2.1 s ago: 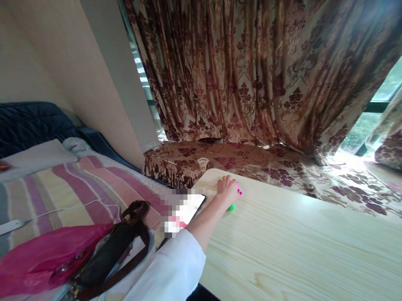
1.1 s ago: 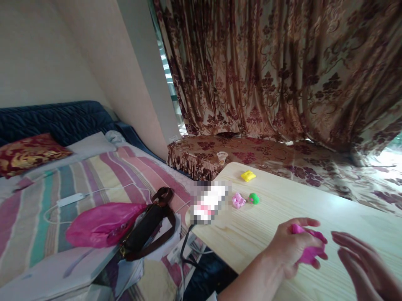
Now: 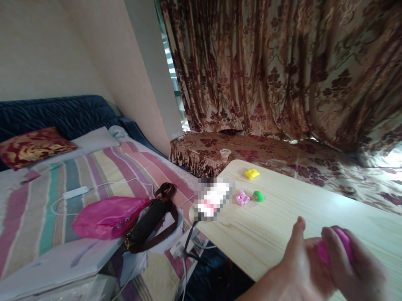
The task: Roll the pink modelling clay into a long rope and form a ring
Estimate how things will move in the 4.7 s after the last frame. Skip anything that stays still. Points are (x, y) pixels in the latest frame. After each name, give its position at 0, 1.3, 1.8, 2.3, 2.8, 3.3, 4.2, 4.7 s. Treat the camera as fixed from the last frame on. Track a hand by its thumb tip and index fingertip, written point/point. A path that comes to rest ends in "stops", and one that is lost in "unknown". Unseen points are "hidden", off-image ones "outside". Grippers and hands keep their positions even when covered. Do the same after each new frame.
bright pink clay lump: (336, 246) (324, 249) (305, 251) (337, 268) (328, 248) (328, 249) (253, 171) (251, 176)
left hand: (295, 218)/(330, 237) (300, 223)/(328, 243) (292, 209)/(307, 230) (291, 215)/(325, 226) (306, 221)/(338, 238) unknown
right hand: (324, 235)/(321, 239) (331, 237)/(324, 249) (338, 263)/(326, 241) (313, 251)/(306, 243) (320, 253)/(313, 235) (325, 250)/(316, 226) (356, 248)/(345, 227) (348, 248)/(336, 233)

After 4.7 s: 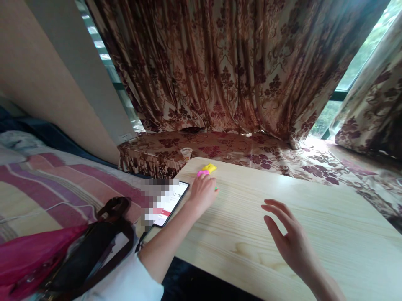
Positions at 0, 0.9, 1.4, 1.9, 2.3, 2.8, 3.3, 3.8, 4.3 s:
green clay ball: (216, 190) (242, 226) (243, 230) (244, 231) (243, 231) (228, 221) (238, 228) (239, 231) (243, 231)
left hand: (217, 187)/(216, 185) (244, 233)/(250, 216) (245, 235)/(253, 218) (245, 237)/(255, 221) (246, 238)/(251, 220) (237, 226)/(235, 212) (243, 227)/(241, 220) (249, 231)/(243, 224) (243, 231)/(247, 219)
right hand: (269, 219)/(262, 210) (252, 230)/(250, 230) (255, 230)/(252, 234) (255, 232)/(251, 238) (258, 230)/(254, 237) (270, 223)/(269, 230) (253, 233)/(249, 233) (257, 235)/(253, 239) (260, 229)/(254, 231)

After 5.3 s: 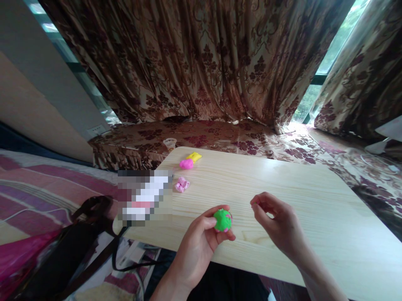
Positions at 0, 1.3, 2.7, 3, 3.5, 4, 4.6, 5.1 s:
green clay ball: (222, 220) (227, 215) (229, 216) (230, 218) (225, 215) (227, 214) (231, 215) (226, 210)
left hand: (219, 217)/(229, 207) (233, 220)/(230, 202) (222, 215)/(232, 205) (225, 216)/(234, 207) (220, 214)/(225, 202) (225, 215)/(227, 204) (232, 215)/(230, 205) (228, 209)/(223, 200)
right hand: (251, 209)/(249, 212) (240, 215)/(233, 216) (240, 219)/(236, 219) (240, 218)/(235, 222) (249, 208)/(246, 207) (239, 217)/(234, 216) (247, 211)/(245, 215) (238, 215)/(232, 216)

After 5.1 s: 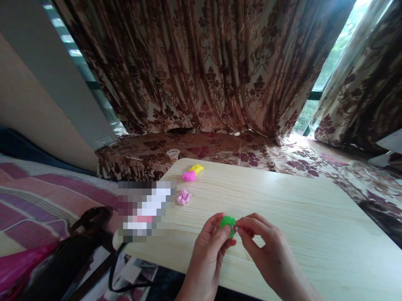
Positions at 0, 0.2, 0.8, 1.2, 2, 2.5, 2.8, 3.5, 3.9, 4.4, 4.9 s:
green clay ball: (228, 226) (228, 225) (224, 229) (228, 230) (226, 228) (226, 234) (227, 237) (231, 236) (212, 233) (196, 216) (207, 218)
left hand: (230, 225)/(225, 215) (233, 228)/(226, 216) (224, 227)/(221, 214) (228, 228)/(225, 216) (220, 229)/(223, 215) (219, 225)/(233, 222) (221, 229)/(233, 224) (222, 228)/(235, 225) (215, 222)/(218, 222) (209, 212)/(208, 218) (196, 222)/(208, 205)
right hand: (240, 232)/(234, 232) (240, 235)/(234, 235) (250, 226)/(246, 230) (240, 237)/(235, 236) (252, 223)/(253, 219) (241, 229)/(237, 232) (239, 238)/(233, 238) (245, 224)/(244, 225) (251, 217)/(245, 215) (239, 212)/(234, 210) (241, 209)/(235, 207)

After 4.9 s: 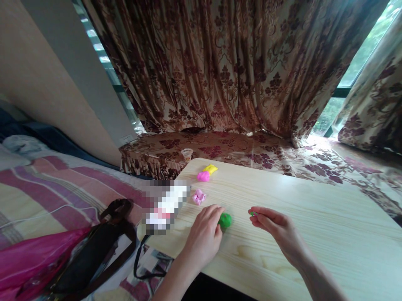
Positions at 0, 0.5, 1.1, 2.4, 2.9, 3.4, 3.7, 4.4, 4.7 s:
pale pink clay lump: (199, 197) (199, 197) (201, 198) (227, 212) (227, 213) (222, 211) (221, 212) (210, 203) (207, 200)
left hand: (213, 222)/(224, 207) (199, 201)/(207, 198) (199, 201)/(203, 201) (230, 209)/(235, 209) (232, 212)/(236, 204) (227, 217)/(229, 206) (228, 212)/(229, 208) (214, 201)/(217, 198) (209, 181)/(207, 172)
right hand: (259, 214)/(252, 210) (260, 214)/(255, 214) (253, 214)/(248, 210) (234, 212)/(229, 211) (237, 209)/(235, 213) (238, 214)/(235, 213) (233, 217)/(232, 218) (252, 224)/(245, 222) (256, 223)/(250, 222)

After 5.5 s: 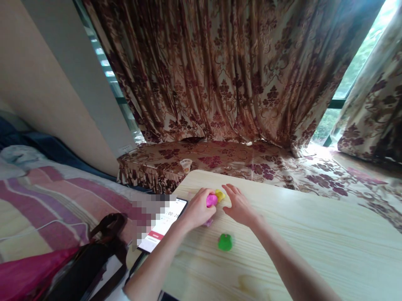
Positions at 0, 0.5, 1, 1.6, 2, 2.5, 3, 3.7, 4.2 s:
bright pink clay lump: (212, 200) (205, 187) (199, 191) stops
green clay ball: (225, 242) (225, 242) (232, 242) (215, 204) stops
yellow clay block: (220, 196) (247, 203) (286, 249) (285, 248) (275, 273) outside outside (286, 255) (285, 226)
left hand: (210, 206)/(216, 196) (209, 188)/(207, 181) (229, 246)/(236, 242) (246, 222)/(250, 214) (265, 240)/(283, 240) outside (298, 289)/outside (268, 223)/(288, 221) (266, 213)/(287, 228)
right hand: (228, 208)/(222, 188) (242, 200)/(242, 194) (287, 227)/(273, 225) (284, 223)/(277, 233) (275, 240)/(264, 242) outside outside/(307, 283) (291, 227)/(275, 231) (287, 232)/(278, 215)

